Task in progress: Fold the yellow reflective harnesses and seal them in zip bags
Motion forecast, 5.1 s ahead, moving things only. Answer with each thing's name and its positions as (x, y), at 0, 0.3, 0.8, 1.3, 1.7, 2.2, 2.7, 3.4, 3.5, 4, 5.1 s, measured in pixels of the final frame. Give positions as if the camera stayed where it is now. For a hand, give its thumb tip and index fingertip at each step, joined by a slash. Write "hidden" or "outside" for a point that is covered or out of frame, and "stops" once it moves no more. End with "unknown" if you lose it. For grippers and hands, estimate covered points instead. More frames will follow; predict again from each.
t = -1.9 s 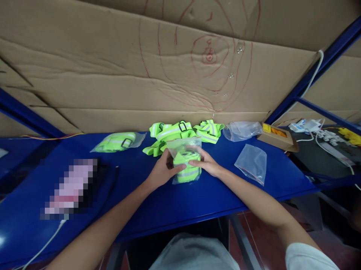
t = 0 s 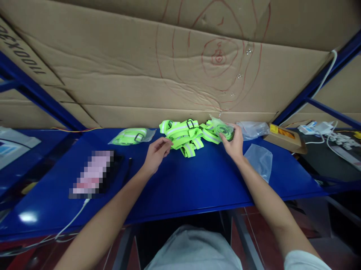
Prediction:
yellow harness in zip bag: (223, 130) (221, 126) (192, 153) (148, 133) stops
loose yellow reflective harness: (210, 133) (210, 133) (210, 133) (210, 133) (210, 133) (212, 131) (206, 144) (205, 147) (204, 148) (203, 151) (201, 172)
left hand: (172, 143)/(171, 146) (174, 145)/(170, 149) (189, 163)/(184, 146) (155, 134)/(135, 120) (179, 144)/(174, 126) (180, 154)/(181, 141) (177, 155)/(181, 143) (176, 157)/(185, 147) (176, 157)/(184, 147) (177, 155)/(181, 147) (194, 166)/(191, 153)
right hand: (221, 133)/(227, 125) (219, 132)/(226, 123) (199, 149)/(200, 141) (245, 156)/(250, 145) (220, 138)/(223, 134) (205, 134)/(209, 126) (197, 142)/(205, 139) (197, 144)/(204, 139) (196, 145)/(203, 140) (197, 144)/(203, 140) (198, 147)/(196, 161)

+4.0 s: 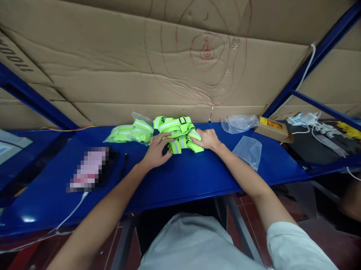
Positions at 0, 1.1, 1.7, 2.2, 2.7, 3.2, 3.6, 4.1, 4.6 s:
loose yellow reflective harness: (196, 140) (193, 158) (193, 157) (193, 160) (193, 159) (194, 161) (195, 159) (211, 136) (213, 142)
left hand: (172, 147)/(175, 140) (188, 155)/(185, 144) (188, 153)/(186, 144) (187, 151)/(185, 144) (187, 151)/(186, 145) (187, 150)/(186, 144) (187, 152)/(187, 144) (170, 129)/(167, 117) (180, 131)/(179, 120)
right hand: (191, 136)/(197, 133) (190, 137)/(190, 151) (187, 146)/(191, 152) (187, 146)/(192, 153) (187, 146)/(194, 153) (187, 147)/(192, 154) (189, 140)/(193, 148) (221, 113)/(220, 121) (219, 128)/(219, 127)

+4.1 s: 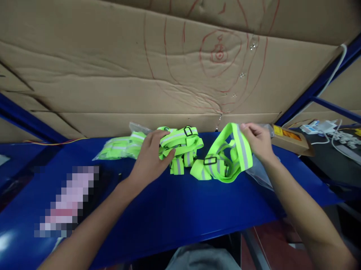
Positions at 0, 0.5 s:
left hand: (174, 148)/(171, 133) (186, 147)/(184, 134)
right hand: (237, 128)/(234, 137) (231, 144)/(230, 141)

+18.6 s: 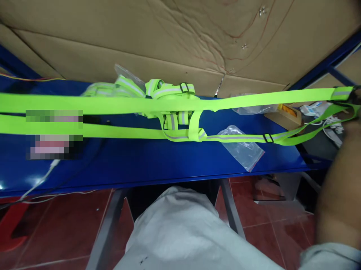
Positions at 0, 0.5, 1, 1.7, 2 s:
loose yellow reflective harness: hidden hidden (190, 144) (182, 141) (182, 142)

